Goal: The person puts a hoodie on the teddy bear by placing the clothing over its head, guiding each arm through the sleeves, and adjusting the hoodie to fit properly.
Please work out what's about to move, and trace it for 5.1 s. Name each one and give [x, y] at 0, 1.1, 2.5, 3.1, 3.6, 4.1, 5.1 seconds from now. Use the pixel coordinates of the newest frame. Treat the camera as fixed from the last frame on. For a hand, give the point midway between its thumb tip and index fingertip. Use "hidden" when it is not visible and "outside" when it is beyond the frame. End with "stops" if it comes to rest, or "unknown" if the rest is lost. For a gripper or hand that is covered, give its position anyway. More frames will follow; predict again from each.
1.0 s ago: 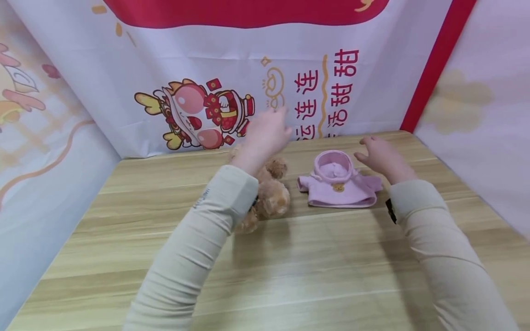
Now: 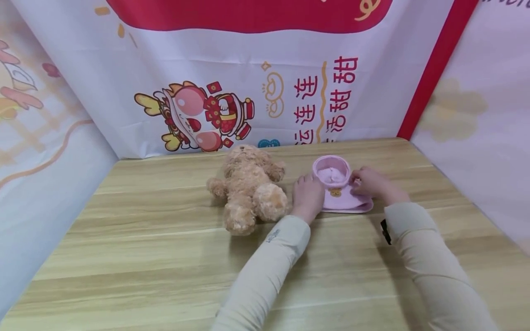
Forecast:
tan teddy bear: [248, 187] [248, 187] [248, 187] [248, 187] [248, 187] [248, 187] [234, 196]
small pink hoodie: [337, 187] [336, 193] [347, 153] [338, 125] [292, 118] [253, 132] [230, 166]
left hand: [315, 183] [312, 190] [324, 153] [314, 118] [266, 106] [226, 119] [205, 157]
right hand: [346, 188] [345, 193] [358, 144] [349, 118] [306, 113] [272, 125] [246, 158]

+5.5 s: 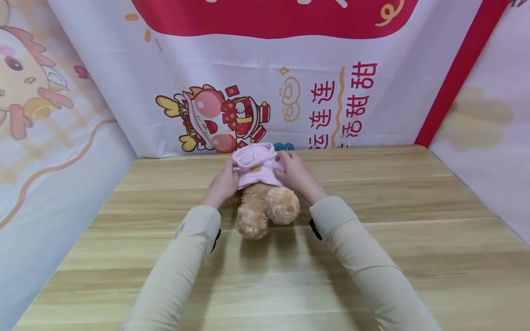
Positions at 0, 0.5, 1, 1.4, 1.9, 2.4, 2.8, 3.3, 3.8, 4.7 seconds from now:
tan teddy bear: [260, 196] [269, 195] [286, 199] [303, 203] [310, 206] [311, 201] stops
small pink hoodie: [257, 166] [265, 166] [279, 169] [296, 172] [301, 173] [301, 171] [304, 170] [304, 169] [303, 151] [298, 151]
left hand: [233, 167] [241, 167] [254, 169] [271, 173] [283, 175] [282, 174] [283, 171] [283, 172] [277, 151] [273, 149]
right hand: [271, 164] [279, 167] [293, 170] [310, 173] [316, 186] [318, 175] [318, 158] [321, 166] [322, 147] [315, 145]

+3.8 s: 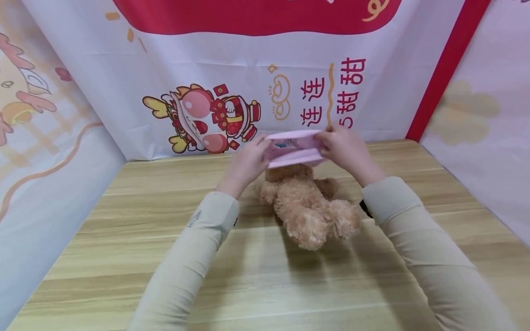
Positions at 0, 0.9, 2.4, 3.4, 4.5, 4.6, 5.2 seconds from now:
tan teddy bear: [302, 200] [302, 200] [297, 194] [287, 205] [285, 212] stops
small pink hoodie: [294, 149] [289, 149] [286, 150] [283, 151] [284, 157] stops
left hand: [268, 151] [263, 148] [264, 156] [260, 154] [264, 164] [266, 161] [276, 170]
right hand: [312, 145] [306, 142] [301, 156] [305, 164] [308, 172] [307, 171] [299, 181]

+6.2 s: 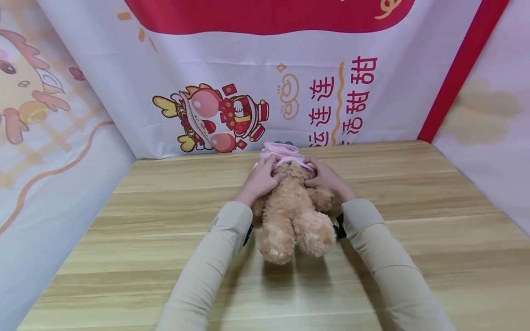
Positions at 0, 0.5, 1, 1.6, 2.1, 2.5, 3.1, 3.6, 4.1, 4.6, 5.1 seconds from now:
small pink hoodie: [285, 155] [292, 160] [287, 162] [289, 163] [287, 165] [287, 167] [288, 167] [292, 169] [291, 171] stops
left hand: [279, 169] [275, 172] [275, 173] [272, 175] [271, 180] [268, 183] [273, 179] [274, 177] [275, 177] [273, 185] [272, 166]
right hand: [300, 173] [306, 180] [297, 175] [300, 176] [301, 181] [304, 169] [292, 162] [292, 165] [291, 172] [301, 172] [289, 168]

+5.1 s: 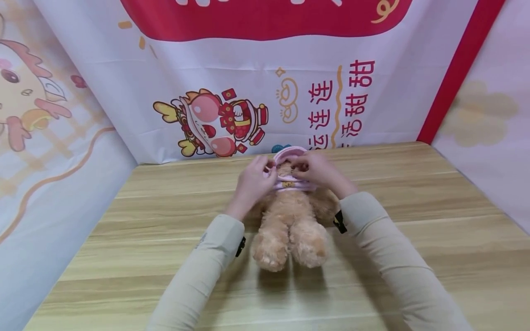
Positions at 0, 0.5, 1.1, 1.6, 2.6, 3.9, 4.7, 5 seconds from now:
tan teddy bear: [289, 211] [285, 209] [275, 210] [275, 213] [283, 203] [295, 206] [295, 206] [296, 201]
small pink hoodie: [291, 177] [296, 175] [286, 172] [284, 171] [286, 167] [289, 173] [292, 173] [290, 168]
left hand: [272, 170] [283, 167] [272, 170] [269, 170] [272, 161] [274, 183] [281, 180] [286, 182]
right hand: [289, 171] [316, 187] [303, 178] [298, 171] [306, 162] [293, 164] [308, 198] [315, 189]

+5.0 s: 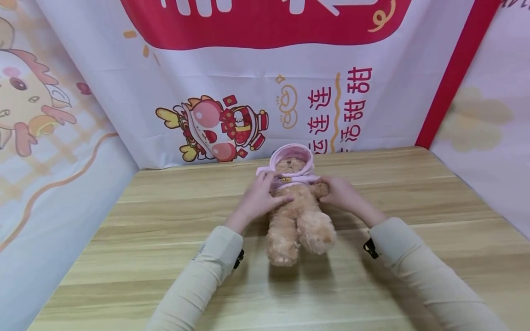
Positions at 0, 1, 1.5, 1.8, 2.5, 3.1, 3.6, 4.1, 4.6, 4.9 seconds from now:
tan teddy bear: [296, 205] [313, 203] [297, 208] [292, 205] [287, 203] [299, 203] [307, 207] [307, 211] [307, 215] [307, 217]
small pink hoodie: [290, 173] [294, 157] [290, 157] [279, 160] [269, 163] [281, 163] [285, 167] [282, 170] [296, 174] [294, 175]
left hand: [286, 187] [298, 183] [281, 160] [275, 176] [275, 176] [287, 184] [299, 200] [295, 194] [294, 193] [296, 197]
right hand: [315, 194] [310, 163] [295, 173] [300, 178] [300, 189] [313, 180] [310, 159] [302, 170] [301, 192] [301, 190]

